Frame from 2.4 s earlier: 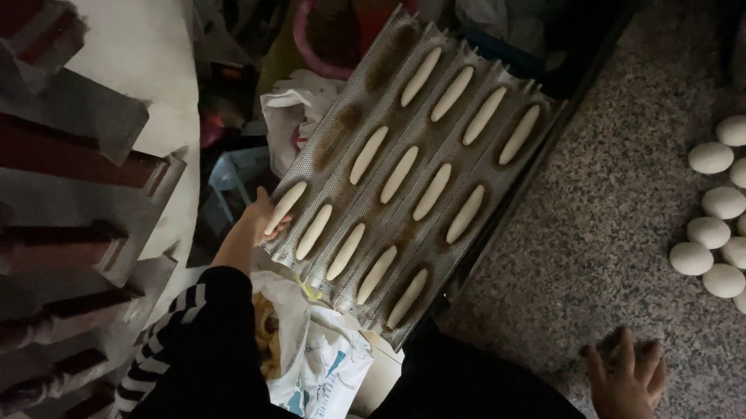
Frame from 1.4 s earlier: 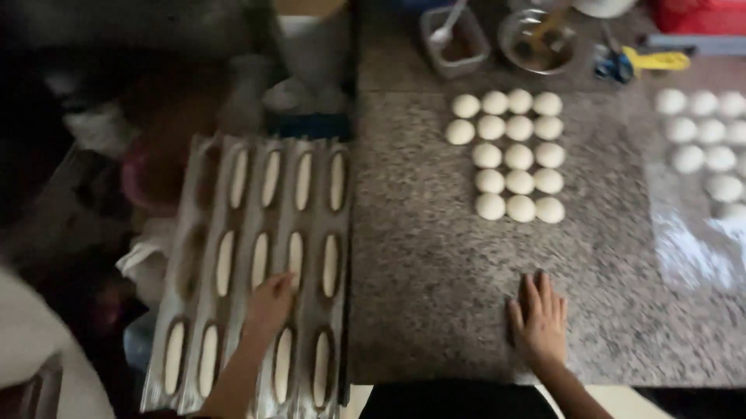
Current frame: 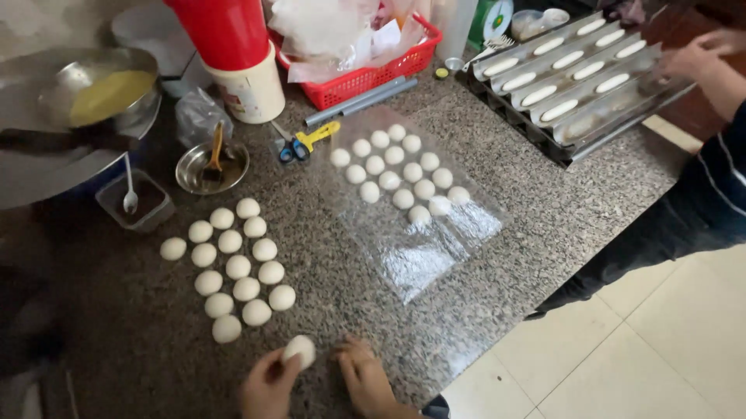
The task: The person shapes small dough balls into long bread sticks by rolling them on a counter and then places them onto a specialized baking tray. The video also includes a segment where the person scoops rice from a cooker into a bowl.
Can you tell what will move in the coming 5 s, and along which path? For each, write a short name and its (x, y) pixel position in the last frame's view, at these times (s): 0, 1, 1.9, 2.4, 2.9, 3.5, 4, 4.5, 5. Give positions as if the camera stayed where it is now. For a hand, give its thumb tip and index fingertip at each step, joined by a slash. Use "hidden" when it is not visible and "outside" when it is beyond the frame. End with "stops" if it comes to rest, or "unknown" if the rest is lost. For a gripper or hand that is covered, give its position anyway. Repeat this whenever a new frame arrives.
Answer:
white dough piece: (300, 351) (423, 291) (396, 345) (371, 393) (343, 337) (349, 350) (345, 349) (341, 345) (344, 350)
left hand: (297, 357)/(288, 356) (404, 291)/(402, 289) (374, 319)/(385, 328) (324, 380)/(347, 389) outside (341, 345)/(337, 344) (335, 339)/(341, 331) (351, 363)/(345, 364) (350, 372)/(352, 354)
right hand: (340, 355)/(329, 358) (425, 289)/(412, 289) (408, 291)/(416, 323) (376, 367)/(386, 374) (377, 382)/(360, 366) (368, 347)/(346, 324) (374, 335)/(354, 331) (379, 365)/(356, 344) (383, 371)/(359, 349)

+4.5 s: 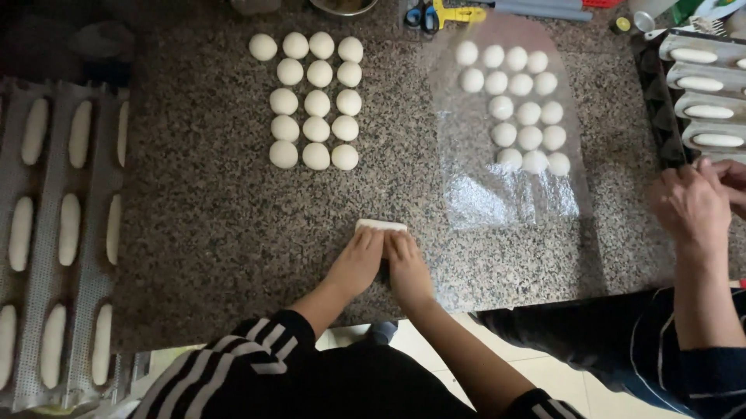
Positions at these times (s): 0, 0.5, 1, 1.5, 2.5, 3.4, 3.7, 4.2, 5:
white dough piece: (381, 227) (381, 232) (379, 233) (375, 237) (380, 252) hidden hidden hidden (383, 298)
left hand: (380, 247)/(373, 245) (374, 254)/(383, 241) (376, 254)/(385, 237) (374, 258)/(388, 239) (365, 280)/(380, 257) (389, 251)/(373, 225) (385, 255)/(377, 213) (392, 263)/(384, 219) (362, 310)/(374, 281)
right hand: (396, 264)/(387, 236) (397, 271)/(388, 241) (397, 268)/(390, 237) (395, 268)/(392, 239) (396, 286)/(387, 260) (375, 260)/(379, 229) (374, 254)/(380, 216) (371, 254)/(378, 219) (393, 318)/(396, 284)

